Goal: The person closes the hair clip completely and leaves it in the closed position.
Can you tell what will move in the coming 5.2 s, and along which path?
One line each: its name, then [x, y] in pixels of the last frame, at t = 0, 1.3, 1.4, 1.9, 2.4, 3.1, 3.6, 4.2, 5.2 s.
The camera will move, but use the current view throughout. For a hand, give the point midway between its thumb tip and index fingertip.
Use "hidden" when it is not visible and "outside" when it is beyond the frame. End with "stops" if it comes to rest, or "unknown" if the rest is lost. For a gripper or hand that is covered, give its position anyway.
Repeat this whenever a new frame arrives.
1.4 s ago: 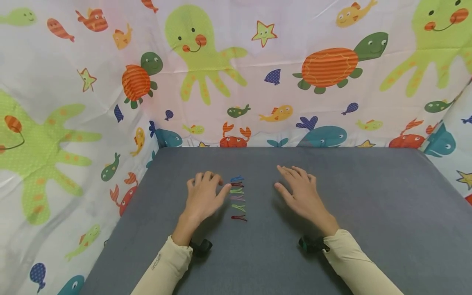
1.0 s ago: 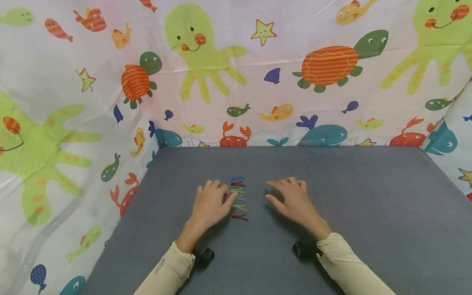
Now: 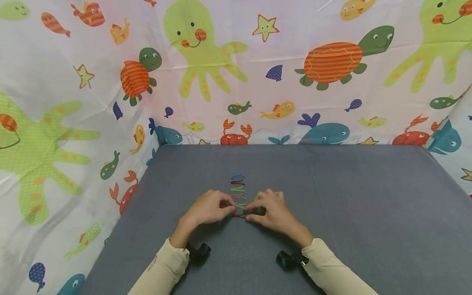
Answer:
red snap hair clip: [240, 216] [241, 216] [242, 215] [247, 209] [253, 208] [256, 201] [261, 197] [267, 194] [275, 198]
left hand: [237, 208] [240, 215] [241, 214] [246, 209] [253, 207] [258, 202] [260, 197] [267, 195] [273, 196]
right hand: [246, 214] [245, 215] [246, 213] [250, 210] [256, 208] [261, 204] [267, 197] [273, 196] [280, 196]

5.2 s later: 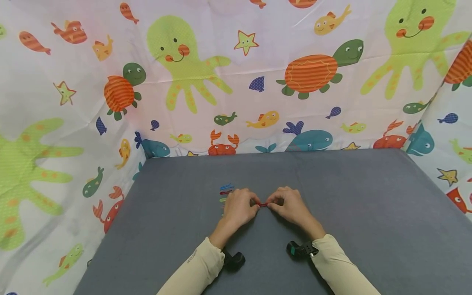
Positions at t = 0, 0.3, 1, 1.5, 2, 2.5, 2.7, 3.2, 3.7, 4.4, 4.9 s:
left hand: [261, 204] [261, 202] [261, 202] [255, 199] [246, 199] [241, 202] [239, 205] [233, 207] [229, 213] stops
right hand: [268, 203] [268, 203] [267, 202] [266, 202] [263, 202] [251, 209] [247, 212] [244, 214] [239, 215] [236, 220] [239, 216]

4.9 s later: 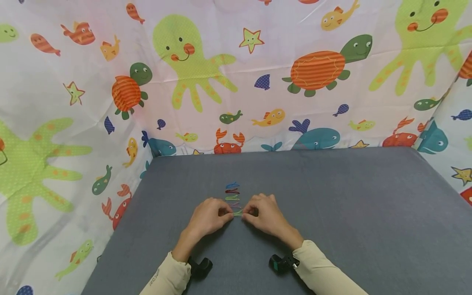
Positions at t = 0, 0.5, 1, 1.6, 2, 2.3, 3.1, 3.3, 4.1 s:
light green snap hair clip: [237, 214] [242, 209] [248, 211] [256, 213] [262, 218] [264, 218] stops
left hand: [235, 215] [240, 211] [247, 212] [257, 213] [261, 218] [263, 219] stops
right hand: [244, 215] [244, 205] [251, 211] [260, 214] [265, 218] [267, 219] stops

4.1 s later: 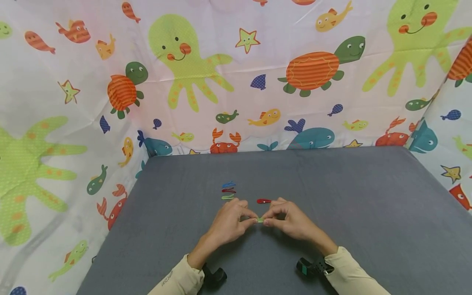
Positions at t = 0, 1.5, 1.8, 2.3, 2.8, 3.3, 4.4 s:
light green snap hair clip: [260, 220] [262, 218] [261, 214] [262, 214] [261, 213] [261, 213] [264, 211]
left hand: [260, 220] [263, 217] [263, 214] [262, 215] [260, 214] [260, 214] [263, 210]
right hand: [264, 221] [266, 219] [267, 216] [266, 216] [267, 213] [267, 214] [271, 210]

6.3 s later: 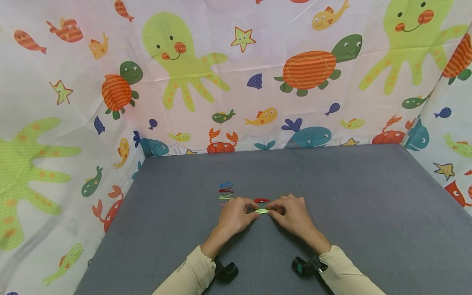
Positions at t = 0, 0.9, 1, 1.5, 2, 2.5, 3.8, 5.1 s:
left hand: [261, 210] [251, 202] [249, 201] [235, 200] [228, 199] [226, 201] [226, 205] [233, 206]
right hand: [269, 210] [268, 210] [268, 209] [266, 208] [255, 208] [246, 208] [233, 205] [237, 204]

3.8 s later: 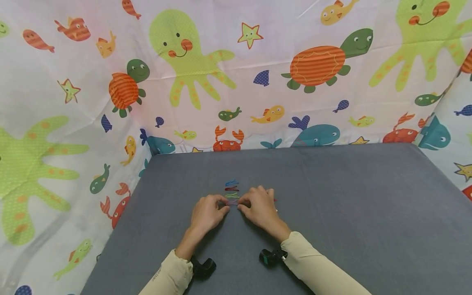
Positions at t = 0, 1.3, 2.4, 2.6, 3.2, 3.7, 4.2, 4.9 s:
lilac snap hair clip: [233, 203] [240, 206] [252, 212] [254, 214] [256, 217] stops
left hand: [231, 204] [239, 205] [252, 211] [254, 212] [256, 215] stops
right hand: [239, 204] [243, 203] [255, 213] [257, 215] [259, 217] stops

